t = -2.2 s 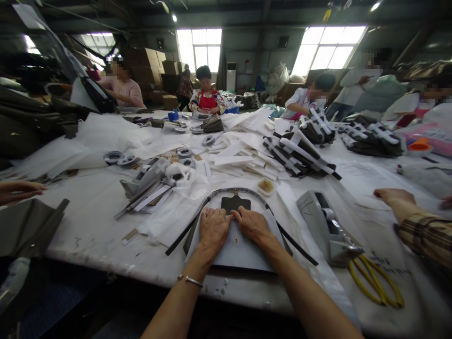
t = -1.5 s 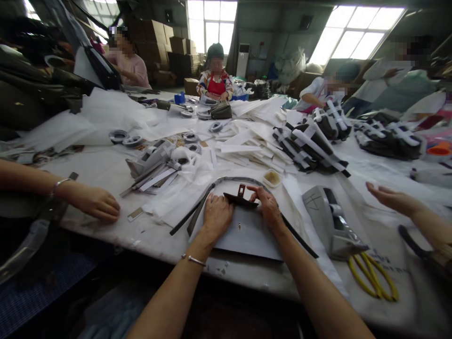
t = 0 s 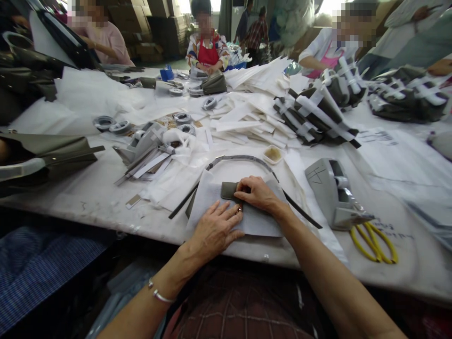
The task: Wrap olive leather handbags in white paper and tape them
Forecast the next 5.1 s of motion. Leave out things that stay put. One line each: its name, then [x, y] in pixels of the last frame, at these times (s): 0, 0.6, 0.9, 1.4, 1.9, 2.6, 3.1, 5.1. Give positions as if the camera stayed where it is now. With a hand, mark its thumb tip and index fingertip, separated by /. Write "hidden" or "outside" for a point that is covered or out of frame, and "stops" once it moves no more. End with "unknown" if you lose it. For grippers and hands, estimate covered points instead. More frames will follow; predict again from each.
left hand: [242, 232]/[244, 215] [242, 235]/[240, 221] [241, 228]/[241, 220] [239, 229]/[249, 218] [242, 229]/[246, 222] [238, 231]/[247, 216] [236, 228]/[250, 216] [240, 221]/[246, 216]
right hand: [236, 193]/[238, 195] [237, 212]/[239, 219] [238, 210]/[239, 213] [239, 204]/[238, 205] [245, 214]/[238, 207] [264, 161]/[268, 156] [310, 180]/[317, 183] [242, 131]/[239, 128]

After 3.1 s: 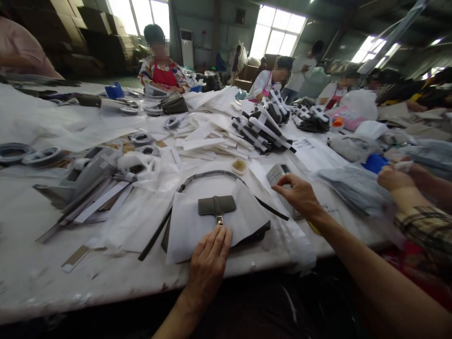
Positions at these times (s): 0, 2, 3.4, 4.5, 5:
folded white foam pad: hidden [197, 154] [224, 227] [224, 226] [217, 226]
left hand: [220, 247]/[231, 231] [223, 239]/[227, 232] [220, 253]/[227, 244] [225, 237]/[226, 221] [223, 238]/[226, 223]
right hand: [271, 184]/[276, 186] [208, 149]/[205, 146] [228, 240]/[214, 230] [238, 193]/[237, 191] [235, 235]/[226, 220]

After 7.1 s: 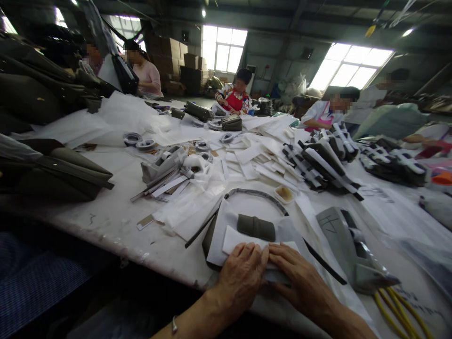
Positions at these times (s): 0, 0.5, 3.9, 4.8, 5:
white wrapping paper sheet: [253, 246] [253, 246] [244, 234] [247, 237] [246, 237]
rolled white paper tube: hidden hidden outside [245, 269] [244, 265]
left hand: [269, 280]/[269, 249] [264, 269]/[269, 250] outside [277, 290]/[284, 278] [273, 288]/[273, 284]
right hand: [274, 278]/[263, 257] [293, 217]/[296, 225] [267, 265]/[265, 259] [269, 262]/[264, 257] [273, 264]/[266, 259]

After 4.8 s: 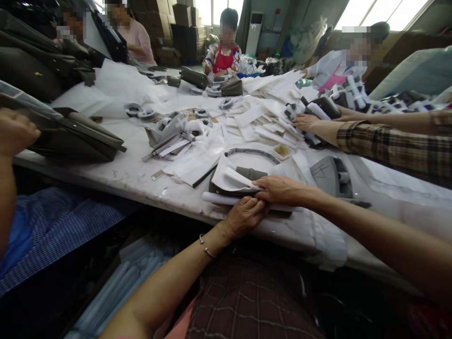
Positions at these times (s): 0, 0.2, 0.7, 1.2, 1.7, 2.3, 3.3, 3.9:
olive leather handbag: [249, 185] [249, 184] [250, 184] [250, 183] [251, 183] [252, 181] [249, 174] [248, 172]
white wrapping paper sheet: [242, 183] [241, 183] [245, 187] [249, 189] [251, 190] [251, 188] [245, 179] [243, 177]
folded white foam pad: [247, 184] [247, 184] [251, 185] [254, 187] [254, 189] [255, 186] [247, 174] [244, 174]
rolled white paper tube: [239, 202] [239, 201] [239, 199] [247, 201] [252, 202] [254, 200] [248, 187] [253, 191]
left hand: [263, 212]/[269, 206] [260, 212]/[261, 212] [247, 211]/[252, 207] [247, 196]/[248, 192] [245, 200]/[253, 193] [248, 199]/[256, 189] [240, 184]/[249, 178] [238, 185]/[251, 181]
right hand: [257, 194]/[254, 194] [261, 196]/[256, 195] [255, 208]/[251, 186] [258, 199]/[250, 187] [266, 201]/[253, 190] [259, 207]/[257, 188] [264, 187]/[256, 178] [309, 150]/[305, 152]

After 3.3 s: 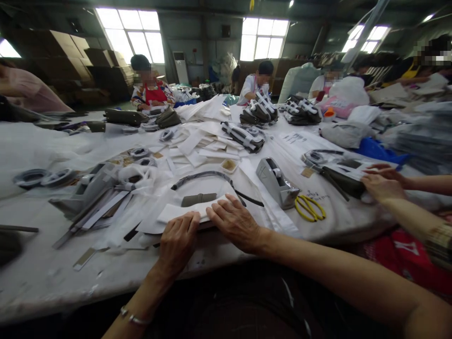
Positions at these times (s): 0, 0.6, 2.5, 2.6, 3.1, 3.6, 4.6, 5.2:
white wrapping paper sheet: [196, 218] [194, 215] [187, 210] [193, 214] stops
folded white foam pad: [196, 212] [194, 212] [185, 208] [194, 212] [197, 215] [194, 213] [195, 211] [196, 215]
white paper strip: hidden [235, 243] [235, 243] [235, 243] [235, 243] [235, 243] [235, 243] [216, 183]
bunch of long white paper strips: [263, 196] [263, 196] [263, 196] [263, 196] [263, 196] [268, 208] [252, 198] [260, 203]
left hand: [193, 225]/[200, 214] [190, 229]/[203, 216] [187, 222]/[197, 209] [195, 227]/[206, 215] [203, 231]/[211, 219] [199, 231]/[210, 216] [201, 230]/[210, 217] [203, 231]/[211, 219]
right hand: [216, 219]/[206, 211] [238, 169]/[237, 171] [232, 187]/[226, 185] [246, 194]/[242, 191] [212, 180]/[211, 180] [254, 197]/[250, 176] [224, 156]/[221, 154] [215, 184]/[216, 182]

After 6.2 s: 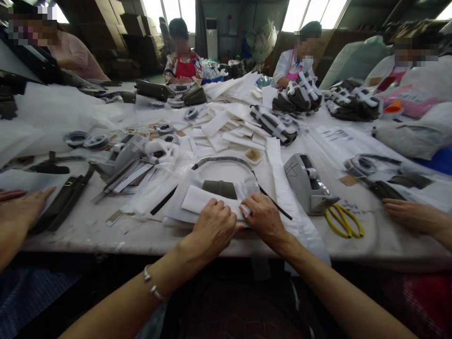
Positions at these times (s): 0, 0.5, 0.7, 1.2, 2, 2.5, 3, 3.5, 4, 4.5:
white paper strip: [244, 207] [240, 197] [245, 197] [242, 190] [247, 207] [247, 208] [253, 207] [254, 223] [253, 253] [254, 247]
left hand: [242, 225]/[232, 220] [234, 192]/[237, 190] [241, 199]/[247, 196] [242, 200]/[245, 202] [239, 200]/[244, 204] [234, 199]/[243, 204] [244, 223]/[246, 225] [239, 226]/[251, 226] [237, 224]/[247, 225] [240, 229]/[246, 229]
right hand: [245, 207]/[243, 208] [245, 203]/[244, 206] [244, 201]/[245, 202] [238, 181]/[241, 185] [249, 225]/[243, 211] [252, 230]/[240, 228] [255, 230]/[242, 227] [278, 270]/[261, 262] [261, 260]/[243, 256] [254, 253]/[245, 250]

